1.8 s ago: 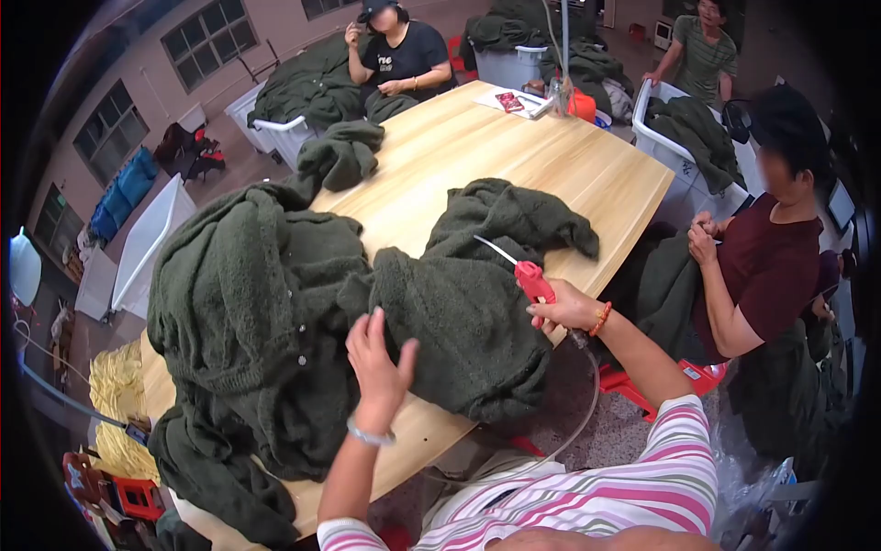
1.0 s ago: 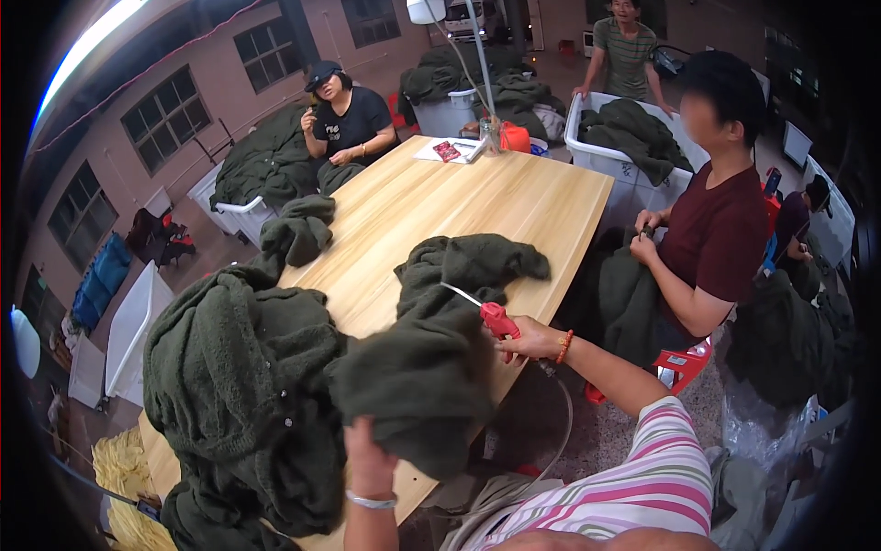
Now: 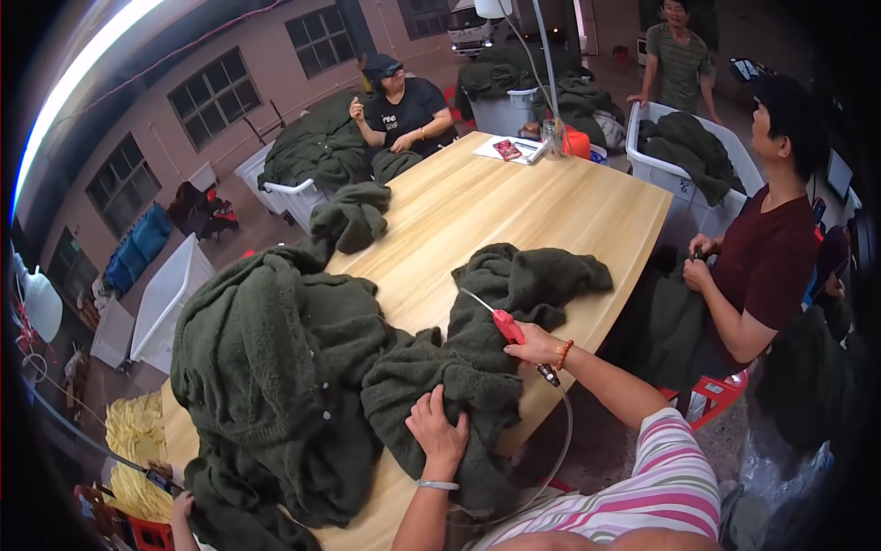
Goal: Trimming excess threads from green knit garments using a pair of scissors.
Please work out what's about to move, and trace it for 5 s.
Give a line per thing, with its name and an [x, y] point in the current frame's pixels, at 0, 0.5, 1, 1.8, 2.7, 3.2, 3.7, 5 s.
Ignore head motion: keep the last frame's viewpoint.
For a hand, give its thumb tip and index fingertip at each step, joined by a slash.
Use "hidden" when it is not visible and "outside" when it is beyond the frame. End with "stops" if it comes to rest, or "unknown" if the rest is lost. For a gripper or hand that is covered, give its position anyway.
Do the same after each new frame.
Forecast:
red air blow gun with hose: [508, 328] [516, 323] [523, 321] stops
left hand: [461, 413]/[439, 386] [442, 399]/[427, 384] stops
right hand: [506, 349]/[503, 333] [507, 338]/[506, 335] [513, 335]/[512, 332] [518, 330]/[519, 330] stops

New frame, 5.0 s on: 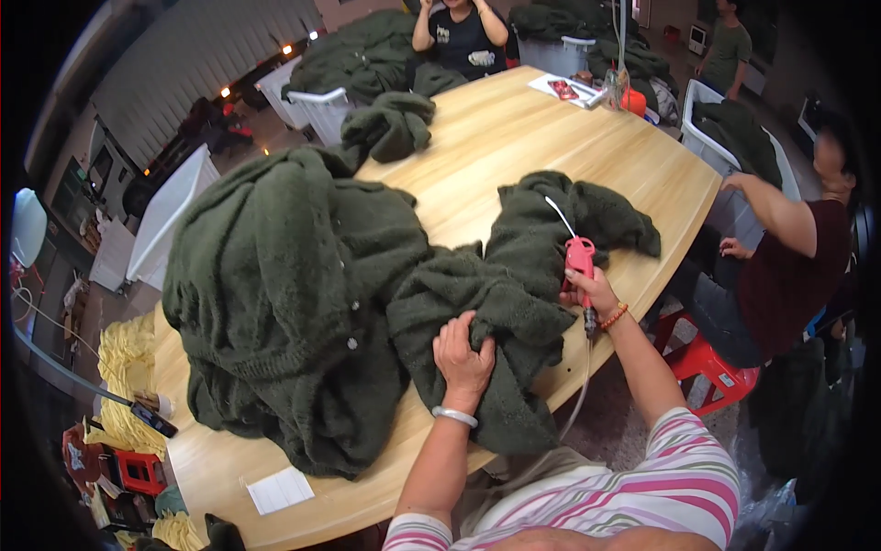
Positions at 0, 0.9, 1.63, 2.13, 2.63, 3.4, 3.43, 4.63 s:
red air blow gun with hose: [580, 259] [599, 261] [649, 213] [570, 50] [580, 343] [546, 310] [537, 310] [533, 247]
green knit cardigan: [512, 282] [501, 337] [515, 326] [507, 270] [540, 290] [535, 269] [534, 270] [551, 259]
left hand: [484, 335]/[474, 314] [292, 407]/[274, 384] [477, 383]/[473, 354] [337, 197]/[339, 194] [419, 332]/[415, 326] [415, 269]/[401, 264] [409, 268]/[402, 264] [384, 239]/[392, 243]
right hand: [568, 269]/[568, 268] [587, 279]/[579, 259] [636, 230]/[623, 206] [566, 76]/[564, 67] [586, 360]/[562, 331] [553, 335]/[543, 310] [547, 334]/[536, 309] [530, 271]/[526, 255]

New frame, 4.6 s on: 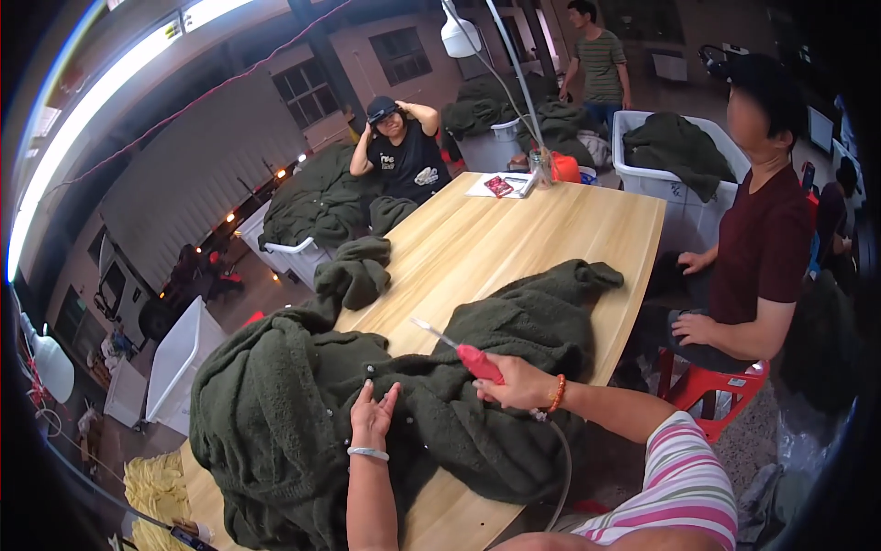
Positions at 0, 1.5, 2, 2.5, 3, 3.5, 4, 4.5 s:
red air blow gun with hose: [478, 364] [451, 395] [466, 406] [480, 423] [481, 437] [492, 449] [499, 460] [577, 251]
green knit cardigan: [502, 365] [484, 367] [485, 372] [486, 384] [490, 379] [497, 386] [500, 386] [501, 375]
left hand: [366, 380]/[375, 381] [367, 382]/[371, 381] [390, 396]/[395, 400] [400, 417]/[402, 422] [397, 417]/[402, 420] [425, 456]/[426, 456] [422, 472]/[425, 480] [414, 368]/[399, 359]
right hand: [478, 384]/[475, 371] [460, 407]/[455, 393] [474, 418]/[467, 402] [490, 435]/[478, 416] [494, 450]/[486, 435] [508, 464]/[495, 448] [518, 468]/[506, 452] [573, 273]/[578, 263]

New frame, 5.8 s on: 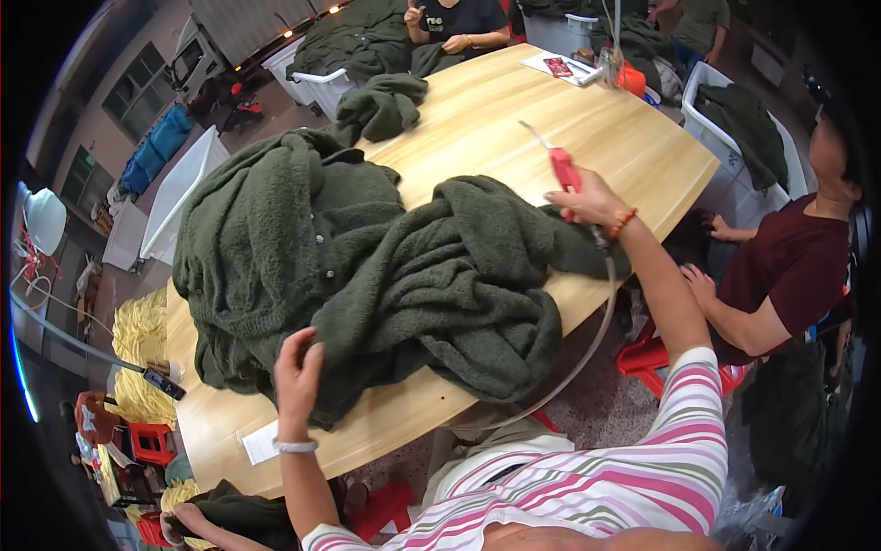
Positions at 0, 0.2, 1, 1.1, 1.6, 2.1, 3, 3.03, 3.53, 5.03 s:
red air blow gun with hose: [564, 171] [493, 192] [650, 209] [639, 201] [490, 198] [622, 162] [518, 203] [525, 201] [601, 136] [573, 226]
green knit cardigan: [454, 282] [459, 287] [483, 295] [478, 304] [462, 307] [484, 274] [486, 313] [489, 315] [496, 310] [478, 258]
left hand: [320, 349]/[314, 329] [376, 323]/[359, 292] [373, 407]/[384, 385] [395, 416]/[399, 391] [362, 359]/[357, 347] [429, 396]/[434, 382] [472, 397]/[456, 365] [463, 396]/[450, 365] [438, 426]/[446, 401] [438, 314]/[441, 285]
right hand: [549, 198]/[562, 193] [480, 219]/[495, 197] [639, 226]/[646, 217] [624, 223]/[632, 211] [504, 218]/[502, 196] [613, 190]/[624, 176] [519, 233]/[523, 206] [527, 230]/[531, 205] [579, 163]/[580, 134] [583, 251]/[584, 233]

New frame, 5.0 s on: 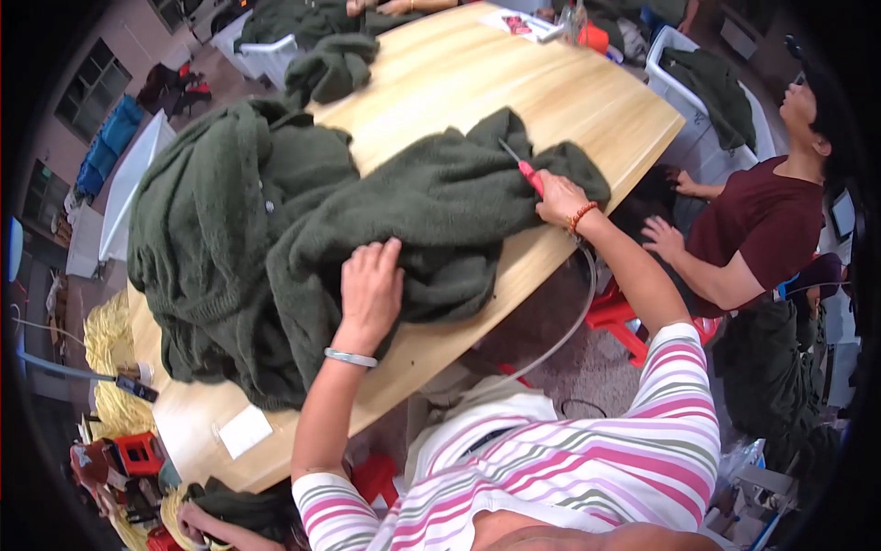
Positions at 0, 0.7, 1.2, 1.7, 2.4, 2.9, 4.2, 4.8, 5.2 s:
red air blow gun with hose: [531, 178] [411, 11] [491, 180] [502, 252] [511, 277] [514, 276] [519, 302] [511, 308] [523, 319]
green knit cardigan: [434, 214] [424, 219] [412, 244] [418, 237] [420, 233] [425, 214] [431, 216] [428, 219] [432, 225]
left hand: [396, 275]/[396, 244] [266, 298]/[281, 279] [367, 378]/[368, 359] [384, 274]/[367, 249] [429, 249]/[422, 251] [415, 216]/[415, 217] [418, 243]/[417, 242] [404, 248]/[407, 252] [406, 274]/[409, 278]
right hand: [543, 202]/[543, 184] [424, 38]/[411, 13] [494, 207]/[489, 178] [502, 272]/[495, 235] [513, 298]/[506, 262] [521, 293]/[517, 267] [525, 321]/[521, 293] [521, 329]/[516, 303] [529, 338]/[523, 310]

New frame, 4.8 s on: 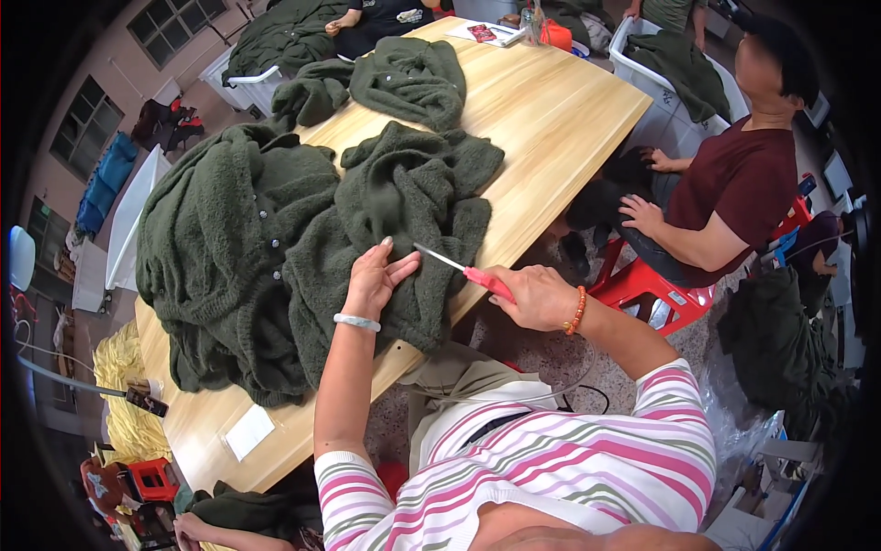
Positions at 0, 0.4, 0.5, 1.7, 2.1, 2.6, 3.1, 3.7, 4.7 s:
red air blow gun with hose: [487, 282] [500, 291] [495, 303] [498, 344] [548, 292] hidden hidden [583, 131] [526, 201]
green knit cardigan: [410, 214] [413, 217] [410, 215] [413, 213] [413, 188] [493, 243] [446, 217] [559, 70] [559, 70]
green knit cardigan: [410, 81] [410, 81] [410, 81] [410, 81] [410, 81] [410, 81] [410, 81] [410, 81] [430, 168]
left hand: [388, 239]/[392, 243] [390, 261]/[394, 265] [391, 262]/[393, 261] [395, 293]/[387, 281] [423, 266]/[405, 222] [436, 203]/[428, 187] [387, 130]/[375, 105] [486, 155]/[478, 126] [424, 320]/[432, 300]
right hand: [498, 301]/[492, 278] [508, 309]/[500, 283] [506, 320]/[496, 295] [514, 352]/[496, 331] [550, 311]/[542, 282] [550, 291]/[535, 278] [532, 245]/[520, 235] [575, 127]/[575, 135] [519, 217]/[513, 208]

